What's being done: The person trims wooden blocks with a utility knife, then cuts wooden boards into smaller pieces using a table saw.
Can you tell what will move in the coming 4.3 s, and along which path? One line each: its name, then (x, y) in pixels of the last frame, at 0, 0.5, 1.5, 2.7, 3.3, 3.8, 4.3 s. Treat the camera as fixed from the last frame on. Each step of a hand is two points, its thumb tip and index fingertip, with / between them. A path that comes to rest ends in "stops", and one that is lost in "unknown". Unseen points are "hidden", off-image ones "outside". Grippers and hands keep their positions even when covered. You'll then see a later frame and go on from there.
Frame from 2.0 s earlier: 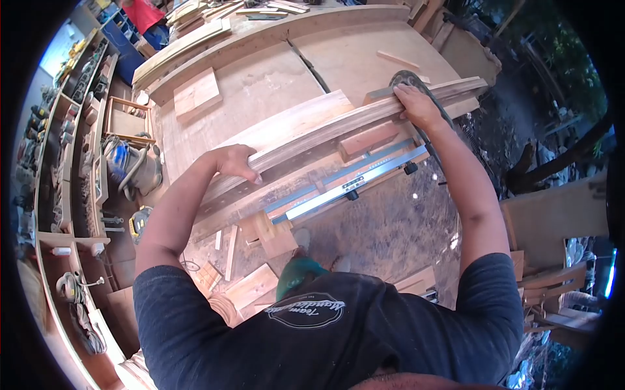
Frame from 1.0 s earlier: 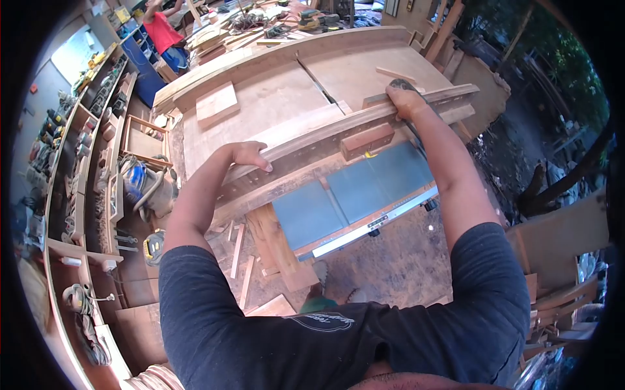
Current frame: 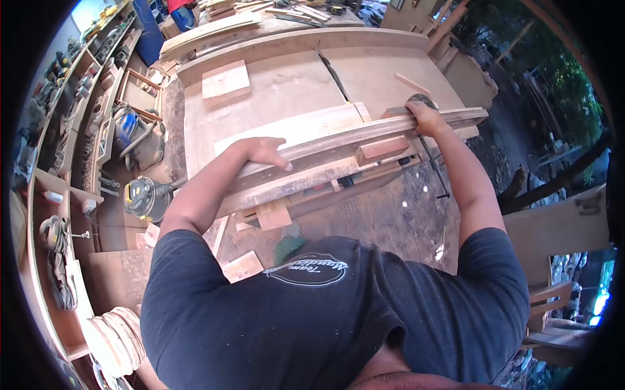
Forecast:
plywood crosscut sled: (322, 105) (321, 107) (327, 97) (330, 96) (323, 103) (311, 101) (305, 100)
long pale wooden board: (291, 129) (302, 131) (309, 127) (307, 119) (303, 120) (293, 120) (282, 121)
small cut wood piece: (363, 111) (365, 115) (403, 80) stops
left hand: (286, 170)/(282, 143) (281, 153)/(274, 149) (276, 150)/(266, 140) (270, 164)/(275, 147) (271, 158)/(274, 143) (278, 154)/(281, 139) (277, 160)/(280, 138)
right hand: (417, 133)/(408, 105) (370, 111)/(373, 108) (406, 141)/(411, 114) (410, 121)/(408, 115) (404, 123)/(403, 121) (402, 129)/(392, 104) (411, 119)/(400, 98)

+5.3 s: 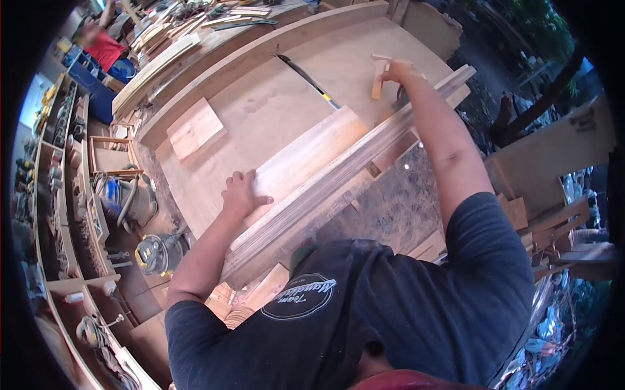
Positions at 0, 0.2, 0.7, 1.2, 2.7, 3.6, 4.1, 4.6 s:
plywood crosscut sled: (303, 115) (303, 115) (316, 114) (322, 111) (296, 111) (295, 110) (287, 108) (285, 108)
long pale wooden board: (305, 156) (310, 149) (311, 152) (311, 145) (282, 138) (283, 134) (276, 139) (270, 140)
left hand: (271, 203)/(253, 173) (275, 194)/(260, 167) (317, 214)/(293, 190) (302, 207)/(285, 181) (274, 183)/(262, 159) (272, 182)/(261, 158) (275, 183)/(259, 154) (275, 180)/(256, 154)
right hand: (376, 78)/(387, 73) (393, 82)/(401, 69) (421, 125)/(411, 102) (416, 110)/(407, 95) (378, 276)/(376, 276) (380, 100)/(364, 85) stops

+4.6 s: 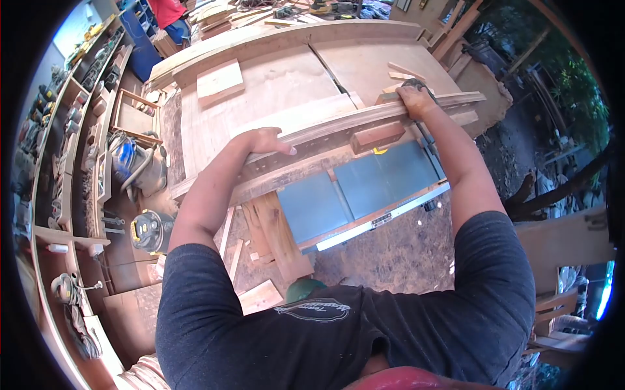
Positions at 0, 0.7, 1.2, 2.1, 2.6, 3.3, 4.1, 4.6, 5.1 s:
plywood crosscut sled: (317, 93) (315, 91) (337, 121) (348, 141) (360, 142) (357, 133) (364, 125) (360, 128) (355, 128)
long pale wooden board: (295, 115) (292, 112) (314, 155) (328, 181) (344, 173) (363, 162) (349, 155) (345, 158) (340, 159)
small cut wood piece: (357, 100) (357, 100) (357, 100) (394, 131) (418, 103) stops
left hand: (290, 155)/(277, 130) (285, 151)/(280, 126) (305, 206)/(297, 171) (282, 218)/(278, 184) (329, 195)/(308, 188) (331, 225)/(323, 201) (323, 220)/(321, 190) (318, 218)/(318, 188) (314, 208)/(314, 184)
right hand: (411, 108)/(398, 91) (411, 102)/(397, 87) (435, 141)/(424, 125) (394, 122)/(402, 125) (437, 167)/(442, 148) (321, 211)/(324, 205) (449, 177)/(450, 157) (454, 155)/(448, 132) (448, 160)/(443, 137)

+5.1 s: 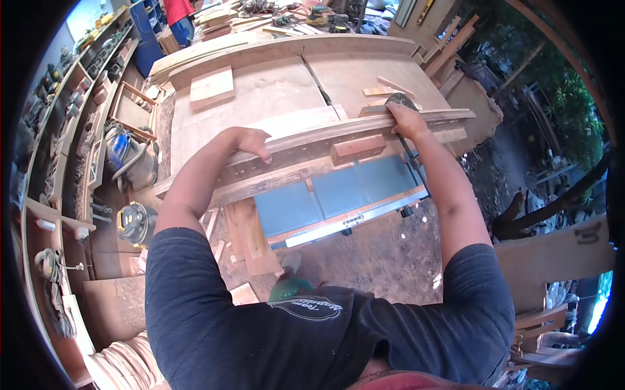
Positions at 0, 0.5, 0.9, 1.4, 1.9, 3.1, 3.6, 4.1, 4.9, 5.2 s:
plywood crosscut sled: (308, 102) (301, 103) (295, 105) (302, 105) (302, 105) (308, 106) (301, 106) (294, 105) (298, 98) (302, 97)
long pale wooden board: (290, 123) (287, 123) (273, 122) (285, 122) (294, 118) (291, 123) (282, 123) (276, 116) (293, 107) (296, 108)
small cut wood piece: (341, 112) (341, 112) (341, 112) (344, 113) (378, 90) (381, 95) stops
small cut wood piece: hidden hidden hidden hidden hidden (343, 111) (343, 111) (343, 111) (367, 81) (359, 80)
left hand: (265, 162)/(270, 147) (270, 162)/(273, 144) (266, 161)/(273, 145) (255, 144)/(250, 141) (266, 133)/(257, 146) (266, 162)/(269, 146) (266, 161)/(270, 146) (261, 159)/(263, 140) (274, 150)/(275, 135) (275, 151)/(275, 138)
right hand: (397, 128)/(390, 107) (396, 133)/(385, 106) (401, 125)/(387, 99) (346, 111)/(346, 111) (371, 90)/(384, 83) (396, 131)/(386, 104) (399, 129)/(386, 102) (354, 104)/(356, 101) (376, 81)/(386, 78) (392, 124)/(384, 87)

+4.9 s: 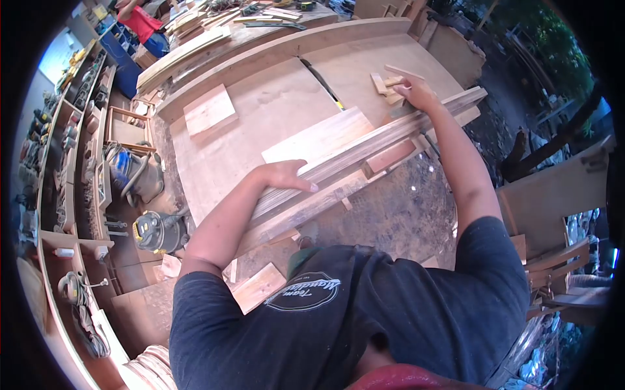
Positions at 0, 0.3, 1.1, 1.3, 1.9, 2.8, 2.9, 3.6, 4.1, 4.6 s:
left hand: (314, 193)/(304, 165) (314, 192)/(305, 168) (325, 186)/(310, 169) (319, 192)/(308, 164) (303, 161)/(288, 149) (306, 189)/(304, 168) (303, 188)/(302, 168) (301, 178)/(298, 159) (309, 188)/(303, 159) (317, 181)/(301, 163)
right hand: (393, 93)/(401, 87) (411, 143)/(404, 106) (414, 139)/(403, 105) (416, 135)/(404, 104) (413, 135)/(401, 107) (411, 134)/(401, 106) (411, 134)/(400, 106) (402, 136)/(392, 109) (411, 129)/(399, 102) (356, 116)/(357, 115)

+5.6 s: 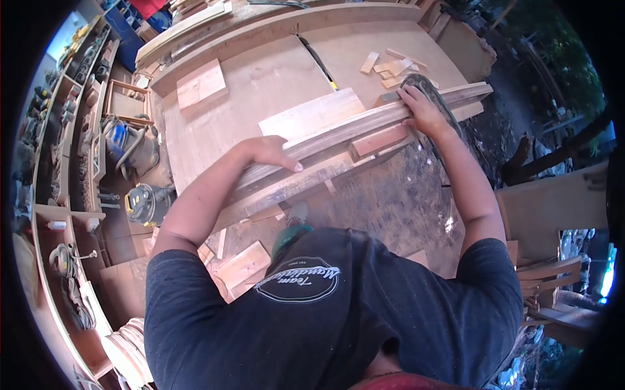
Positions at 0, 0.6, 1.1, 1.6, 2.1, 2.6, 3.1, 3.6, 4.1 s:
long pale wooden board: (312, 115) (310, 116) (305, 113) (298, 118) (309, 120) (316, 120) (328, 111) (322, 112) (312, 116)
small cut wood piece: hidden hidden (349, 100) (349, 100) (365, 99) (392, 76) (386, 74) stops
left hand: (300, 172)/(288, 148) (288, 167)/(285, 145) (285, 156)/(281, 135) (290, 165)/(287, 140) (302, 179)/(291, 143) (297, 149)/(288, 149) (320, 174)/(300, 144) (303, 169)/(292, 142) (298, 161)/(291, 139)
right hand: (408, 123)/(401, 89) (405, 120)/(395, 90) (402, 118)/(392, 88) (408, 122)/(397, 91) (368, 93)/(366, 93) (399, 69)/(414, 61) (429, 127)/(419, 90) (421, 123)/(411, 90) (413, 125)/(404, 92)

